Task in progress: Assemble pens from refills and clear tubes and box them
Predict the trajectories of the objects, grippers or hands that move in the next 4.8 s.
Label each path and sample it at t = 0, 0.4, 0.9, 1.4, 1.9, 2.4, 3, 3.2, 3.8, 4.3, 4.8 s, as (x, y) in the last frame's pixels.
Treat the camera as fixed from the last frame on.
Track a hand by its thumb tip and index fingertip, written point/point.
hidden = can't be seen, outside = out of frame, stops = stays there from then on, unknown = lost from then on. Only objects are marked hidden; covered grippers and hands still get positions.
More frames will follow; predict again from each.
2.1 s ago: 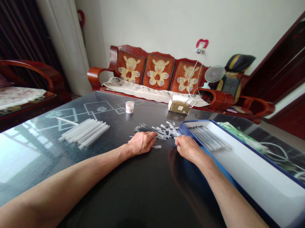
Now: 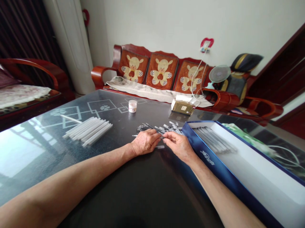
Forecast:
translucent pen barrel: (148, 136) (148, 136) (148, 136) (149, 136) (158, 125) (152, 129) (147, 137) stops
small translucent pen cap: (161, 147) (161, 147) (161, 147) (161, 147) (161, 147) (152, 146) (164, 136) (165, 136) (162, 137) stops
left hand: (160, 140)/(160, 139) (160, 140)/(160, 139) (160, 140)/(160, 139) (161, 141)/(160, 140) (160, 131)/(158, 133) (158, 127)/(158, 123) (158, 136)/(158, 136) (159, 138)/(158, 138) (158, 139)/(155, 141) stops
right hand: (164, 139)/(163, 137) (166, 136)/(164, 140) (165, 139)/(164, 139) (164, 138)/(164, 142) (170, 130)/(169, 135) (153, 143)/(151, 150) (165, 139)/(164, 138) (167, 137)/(168, 136) (165, 138)/(164, 136) (164, 136)/(161, 137) (162, 136)/(161, 138)

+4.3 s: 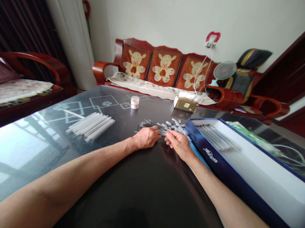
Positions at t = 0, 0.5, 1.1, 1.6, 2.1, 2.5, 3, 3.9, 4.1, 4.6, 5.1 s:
translucent pen barrel: (151, 133) (151, 133) (150, 133) (173, 124) (224, 133) (219, 130) hidden hidden hidden hidden hidden
translucent pen barrel: hidden hidden hidden hidden hidden hidden hidden hidden (108, 124) (113, 131) (139, 132)
left hand: (160, 135)/(157, 138) (160, 136)/(156, 137) (161, 136)/(158, 137) (159, 129)/(164, 116) (158, 130)/(165, 123) (158, 132)/(162, 129) (156, 129)/(157, 128) (107, 122)/(102, 123) (111, 124)/(108, 125) (120, 122)/(122, 123) (137, 129)/(143, 129)
right hand: (166, 133)/(164, 133) (165, 132)/(164, 134) (164, 135)/(164, 136) (181, 127)/(179, 127) (240, 137)/(235, 139) (229, 128)/(226, 131) (165, 131)/(163, 131) (165, 131)/(162, 133) (165, 132)/(162, 133) (157, 137)/(153, 135) (157, 136)/(156, 138)

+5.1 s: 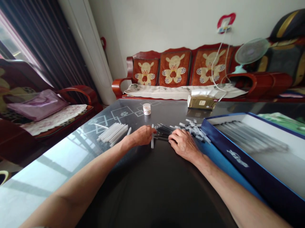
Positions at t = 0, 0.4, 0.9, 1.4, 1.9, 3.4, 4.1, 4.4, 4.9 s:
translucent pen barrel: (152, 136) (152, 133) (156, 132) (157, 134) (157, 135) (162, 137) stops
thin black pen refill: (164, 139) (168, 133) (175, 125) (178, 129) (170, 133) hidden hidden hidden hidden
small translucent pen cap: hidden hidden hidden hidden hidden hidden hidden (196, 130) (183, 126)
left hand: (150, 134)/(156, 133) (151, 133)/(150, 135) (159, 133)/(164, 128) (165, 136)/(169, 131) (166, 137)/(168, 135) (171, 134)/(175, 128) (171, 135)/(176, 130) (172, 134)/(175, 128) (175, 134)/(177, 130)
right hand: (170, 139)/(169, 141) (174, 136)/(173, 137) (182, 131)/(178, 126) (178, 129)/(181, 129) (171, 134)/(171, 134) (197, 130)/(191, 129) (209, 140)/(202, 140) (196, 133)/(193, 132) (181, 129)/(181, 127)

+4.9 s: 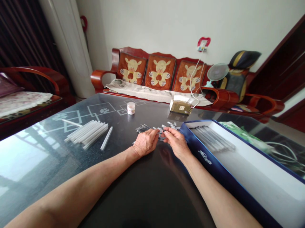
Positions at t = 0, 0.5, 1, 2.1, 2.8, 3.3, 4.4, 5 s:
small translucent pen cap: (165, 128) (161, 131) (160, 133) (161, 133) (161, 134) hidden hidden hidden
small translucent pen cap: hidden hidden hidden hidden hidden hidden (176, 137) (163, 127)
left hand: (158, 135)/(160, 132) (158, 136)/(159, 136) (157, 134)/(158, 135) (159, 136)/(159, 137) (160, 137)/(160, 137) (160, 133)/(159, 133) (155, 134)/(153, 136) (158, 136)/(159, 131)
right hand: (164, 131)/(163, 129) (162, 134)/(159, 131) (161, 133)/(159, 132) (163, 135)/(162, 136) (163, 135)/(162, 139) unknown

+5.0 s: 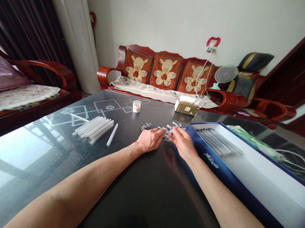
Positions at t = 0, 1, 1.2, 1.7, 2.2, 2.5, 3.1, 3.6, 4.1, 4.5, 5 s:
translucent pen barrel: (152, 135) (151, 137) (151, 136) (151, 137) (151, 136) (151, 136) (152, 136) (157, 133) (201, 120) (214, 139) hidden
small translucent pen cap: (170, 127) (165, 134) (165, 134) (164, 135) (164, 135) (164, 135) (164, 135) hidden hidden hidden hidden
left hand: (164, 136)/(165, 131) (163, 136)/(160, 139) (162, 137)/(159, 140) (161, 136)/(158, 139) (162, 137)/(157, 139) (162, 136)/(157, 140) (162, 136)/(158, 138) (162, 135)/(164, 128) (160, 131)/(164, 119) (158, 130)/(163, 123) (156, 130)/(158, 128)
right hand: (172, 129)/(172, 128) (168, 133)/(167, 130) (167, 133)/(166, 131) (166, 133)/(167, 132) (166, 134)/(166, 133) (165, 134)/(166, 133) (166, 134)/(166, 134) (167, 137)/(163, 134) (213, 128)/(209, 126) (226, 147)/(221, 148) (195, 133)/(192, 132)

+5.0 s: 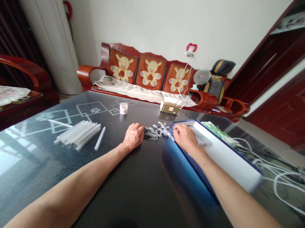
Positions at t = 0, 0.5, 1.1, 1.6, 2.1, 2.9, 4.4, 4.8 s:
pile of translucent pen caps: (162, 130) (156, 131) (155, 132) (158, 134) (158, 134) (161, 134) stops
left hand: (143, 130)/(145, 129) (142, 129)/(144, 129) (142, 130)/(144, 130) (142, 130)/(144, 130) (145, 133)/(147, 132) (145, 132)/(146, 133) (136, 132)/(138, 132) (96, 139)/(106, 140)
right hand: (176, 131)/(173, 130) (156, 119)/(158, 119) (153, 123)/(155, 126) (166, 118)/(163, 119) (166, 126)/(164, 124) (161, 123)/(163, 123) (155, 137)/(151, 136) (146, 143)/(143, 142)

